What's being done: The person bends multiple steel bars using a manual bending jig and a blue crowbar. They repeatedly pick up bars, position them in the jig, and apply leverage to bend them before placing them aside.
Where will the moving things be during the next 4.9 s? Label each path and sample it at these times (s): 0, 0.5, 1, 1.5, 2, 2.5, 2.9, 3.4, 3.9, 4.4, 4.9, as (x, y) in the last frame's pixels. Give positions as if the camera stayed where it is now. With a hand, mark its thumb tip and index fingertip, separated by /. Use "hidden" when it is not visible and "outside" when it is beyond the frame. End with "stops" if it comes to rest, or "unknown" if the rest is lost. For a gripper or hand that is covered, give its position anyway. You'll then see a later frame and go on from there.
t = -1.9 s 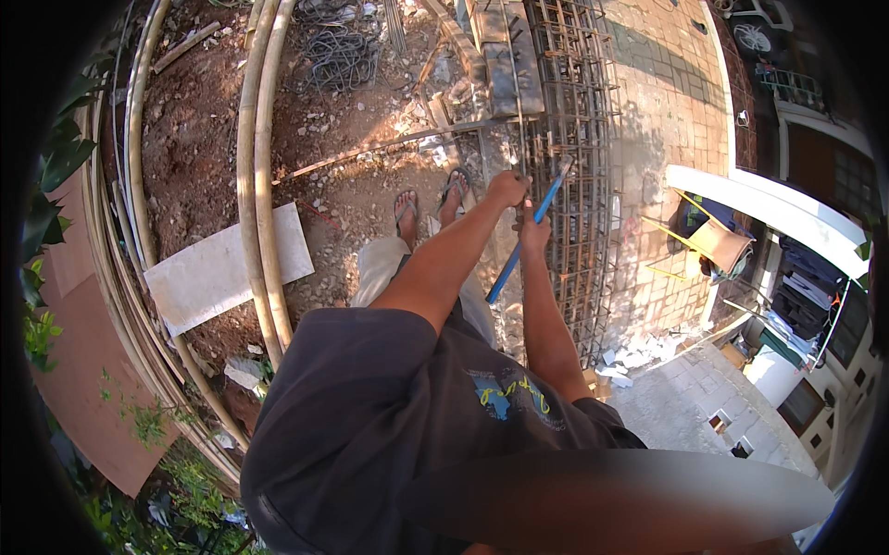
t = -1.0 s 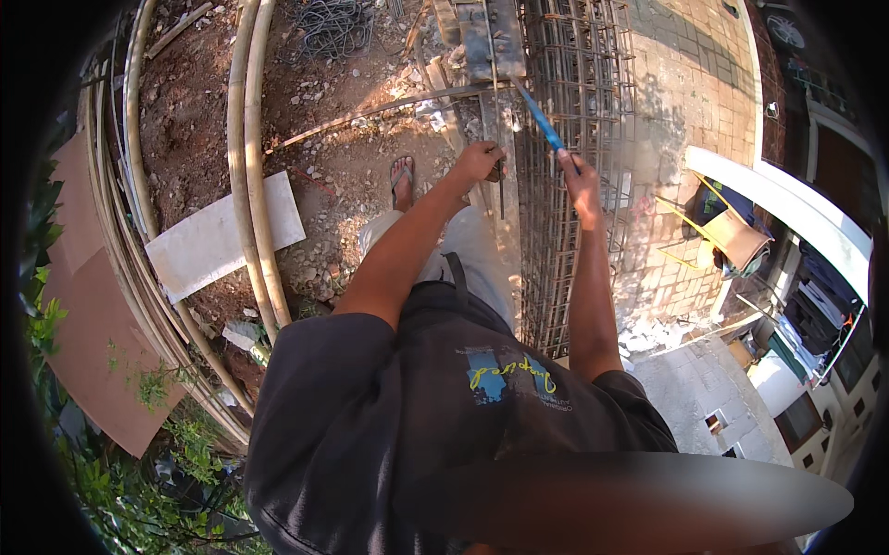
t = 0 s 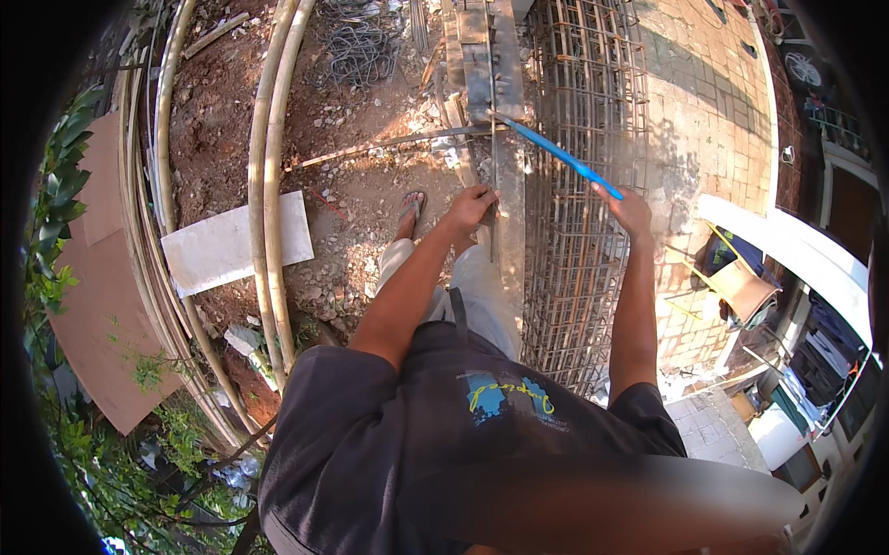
blue crowbar: (563, 155) (558, 162) (509, 187) (490, 189) (459, 194) (455, 190) (458, 191) (433, 190) (455, 190) (613, 170) (543, 160)
steel rebar rod: (493, 136) (493, 134) (477, 120) (469, 114) (464, 124) (464, 117) (461, 114) (457, 118) (464, 109) (419, 50) (478, 65)
left hand: (497, 191)/(494, 202) (478, 209)/(480, 223) (413, 166)/(402, 180) (399, 167)/(385, 176) (373, 140)/(361, 142) (387, 130)/(371, 132) (390, 126)/(375, 125) (381, 116)/(368, 113) (389, 126)/(374, 121) (271, 137)/(260, 132) (386, 87)/(370, 98)
right hand: (594, 187)/(614, 207) (584, 201)/(604, 221) (507, 234)/(513, 259) (474, 243)/(482, 259) (421, 237)/(426, 263) (421, 230)/(426, 252) (428, 230)/(435, 253) (387, 219)/(390, 245) (421, 230)/(427, 253) (550, 192)/(576, 171) (514, 169)/(513, 172)

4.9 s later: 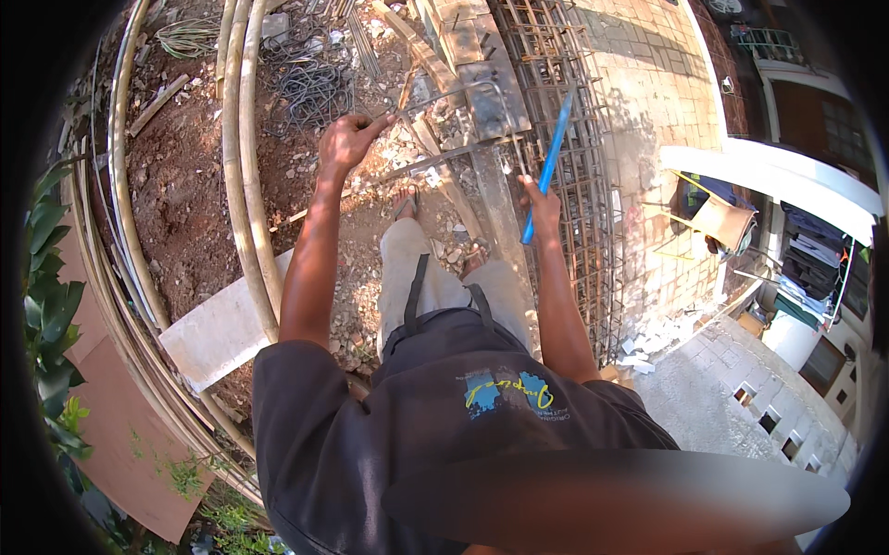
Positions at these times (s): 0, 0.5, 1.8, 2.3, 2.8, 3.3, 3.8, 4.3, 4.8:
blue crowbar: (550, 162) (536, 168) (553, 153) (552, 151) (550, 155) (508, 187) (514, 183) (513, 196) (479, 211)
steel rebar rod: (479, 85) (477, 87) (484, 106) (486, 106) (482, 84) (480, 82) (491, 107) (490, 115) (501, 101)
left hand: (394, 120)/(371, 136) (400, 108)/(375, 116) (393, 98)/(366, 108) (391, 94)/(361, 106) (501, 195)/(502, 207) (452, 192)/(437, 218) (450, 191)/(434, 201) (439, 191)/(428, 197) (414, 157)/(398, 149)
right hand: (528, 177)/(523, 179) (512, 177)/(509, 187) (590, 171)/(594, 179) (586, 174)/(592, 178) (580, 175)/(594, 189) (523, 223)/(529, 246) (532, 226)/(535, 244) (519, 250)/(526, 262) (439, 260)/(446, 277)

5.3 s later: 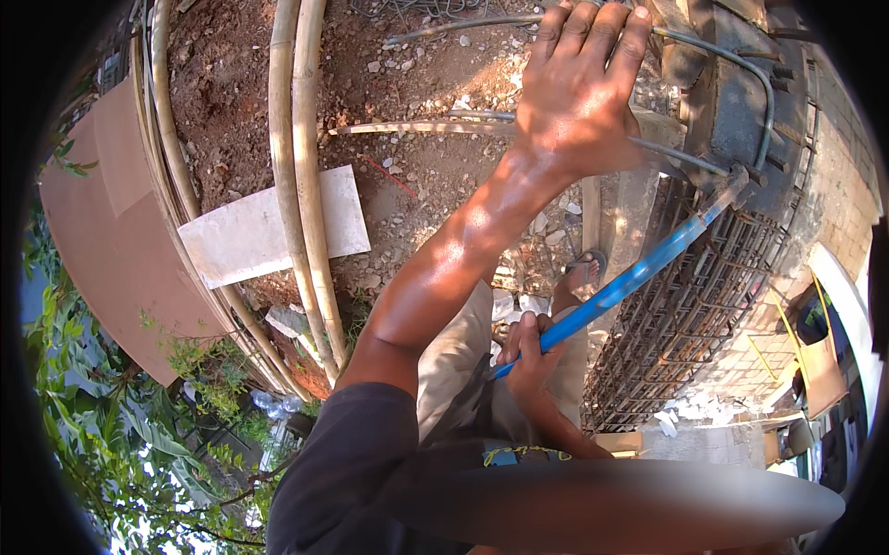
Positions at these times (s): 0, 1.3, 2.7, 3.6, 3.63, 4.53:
blue crowbar: (625, 282) (743, 364) (756, 251) (689, 269) (694, 271) (628, 246)
steel rebar rod: (722, 62) (710, 11) (671, 68) (692, 97) (700, 98) (662, 90)
left hand: (612, 98)/(625, 2) (664, 30)/(674, 48) outside unknown
right hand: (526, 314)/(526, 342) (628, 382)/(620, 396) (778, 304)/(780, 320) (674, 338)/(668, 351) (678, 343)/(672, 354) (608, 354)/(610, 368)

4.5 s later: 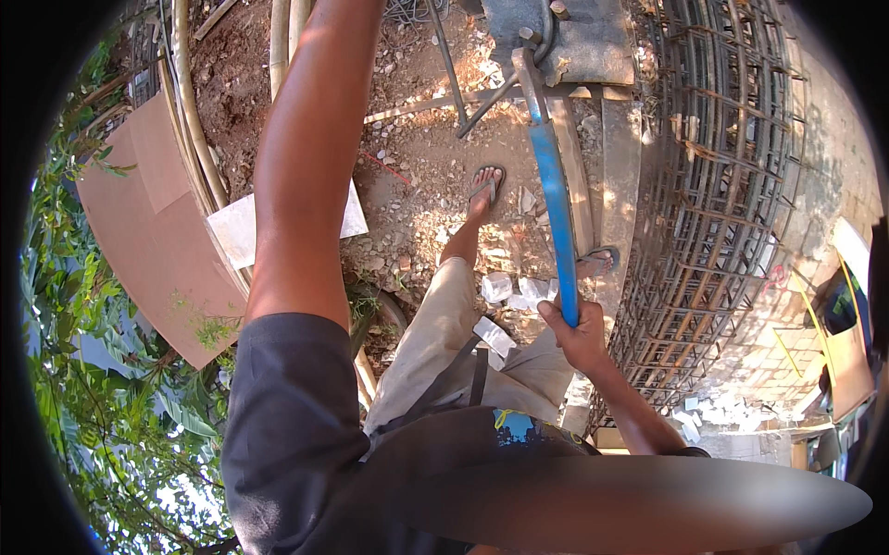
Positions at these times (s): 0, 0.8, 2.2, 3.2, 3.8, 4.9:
blue crowbar: (554, 191) (496, 160) (724, 73) (676, 184) (708, 179) (636, 196)
steel rebar rod: (545, 31) (558, 3) (483, 21) (517, 14) (526, 13) (532, 18)
left hand: outside outside (362, 49)/(376, 77) outside/(381, 10) outside/(382, 11) outside/(405, 4)
right hand: (540, 305)/(551, 324) (436, 242)/(450, 270) (598, 95)/(614, 91) (714, 278)/(721, 293) (747, 264)/(757, 288) (628, 289)/(637, 314)

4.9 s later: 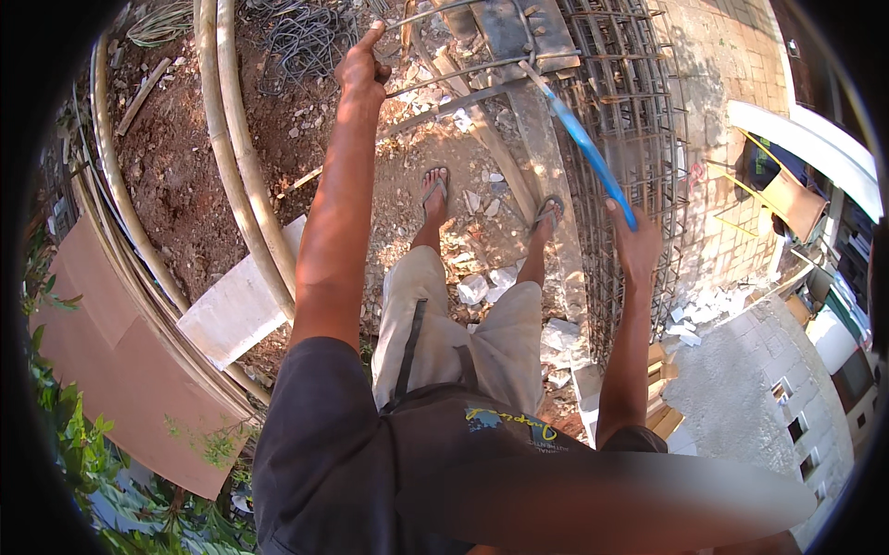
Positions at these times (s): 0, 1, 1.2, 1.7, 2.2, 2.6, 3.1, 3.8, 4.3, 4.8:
blue crowbar: (583, 142) (563, 139) (561, 140) (555, 159) (473, 177) (418, 147) (630, 111) (605, 64) (607, 62) (577, 69)
steel rebar rod: (479, 39) (497, 48) (496, 52) (494, 49) (496, 42) (485, 29) (519, 51) (486, 11) (495, 8) (485, 10)
left hand: (381, 26)/(374, 42) (446, 73)/outside (444, 72)/outside (441, 74)/outside (453, 69)/outside (438, 79)/outside (465, 59)/(455, 46) (432, 35)/(447, 20) outside outside
right hand: (608, 201)/(618, 221) (597, 202)/(604, 219) (594, 204)/(599, 217) (578, 229)/(585, 237) (485, 250)/(504, 264) (372, 205)/(386, 228) (577, 144)/(574, 137) (548, 79)/(551, 84) (547, 86)/(551, 91) (544, 107)/(555, 97)

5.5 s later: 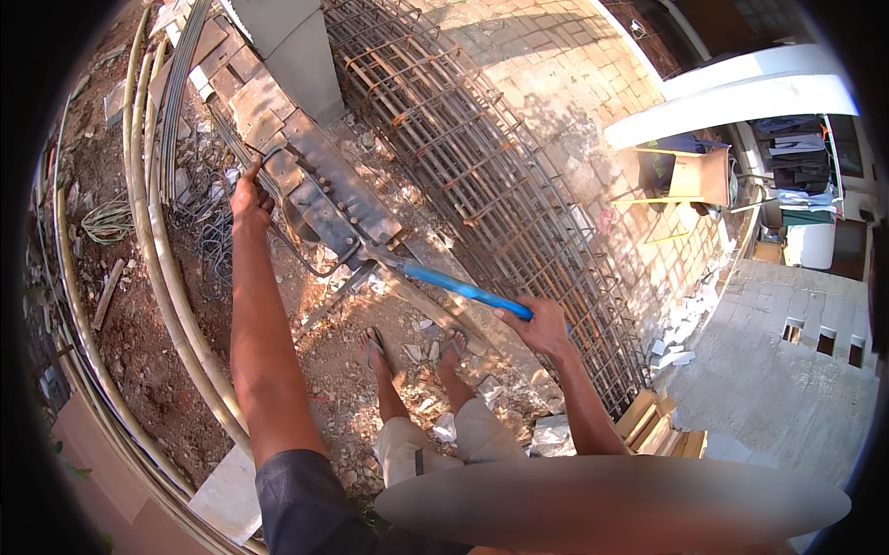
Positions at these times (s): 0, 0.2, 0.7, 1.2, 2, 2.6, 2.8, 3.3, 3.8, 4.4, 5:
blue crowbar: (465, 290) (457, 266) (460, 240) (464, 222) (463, 236) (451, 277) (450, 277) (444, 300) (392, 328) (359, 341) (502, 294)
steel rebar rod: (308, 211) (307, 208) (325, 217) (328, 218) (325, 219) (339, 216) (340, 218) (328, 230) (320, 252) (306, 213) (223, 293)
left hand: (256, 156)/(253, 173) (256, 153)/(250, 174) (252, 149)/(245, 173) (255, 147)/(249, 167) (252, 145)/(248, 166) (262, 144)/(261, 163) (262, 143)/(260, 162) (246, 147)/(243, 169) (239, 153)/(238, 177) (253, 157)/(253, 176) (158, 297)/(172, 307)
right hand: (496, 315)/(515, 315) (507, 287)/(526, 288) (519, 252)/(538, 254) (516, 229)/(544, 230) (514, 252)/(549, 254) (491, 320)/(518, 330) (488, 322)/(515, 332) (478, 344)/(495, 351) (424, 389)/(445, 395) (352, 388)/(368, 403) (494, 333)/(507, 349)

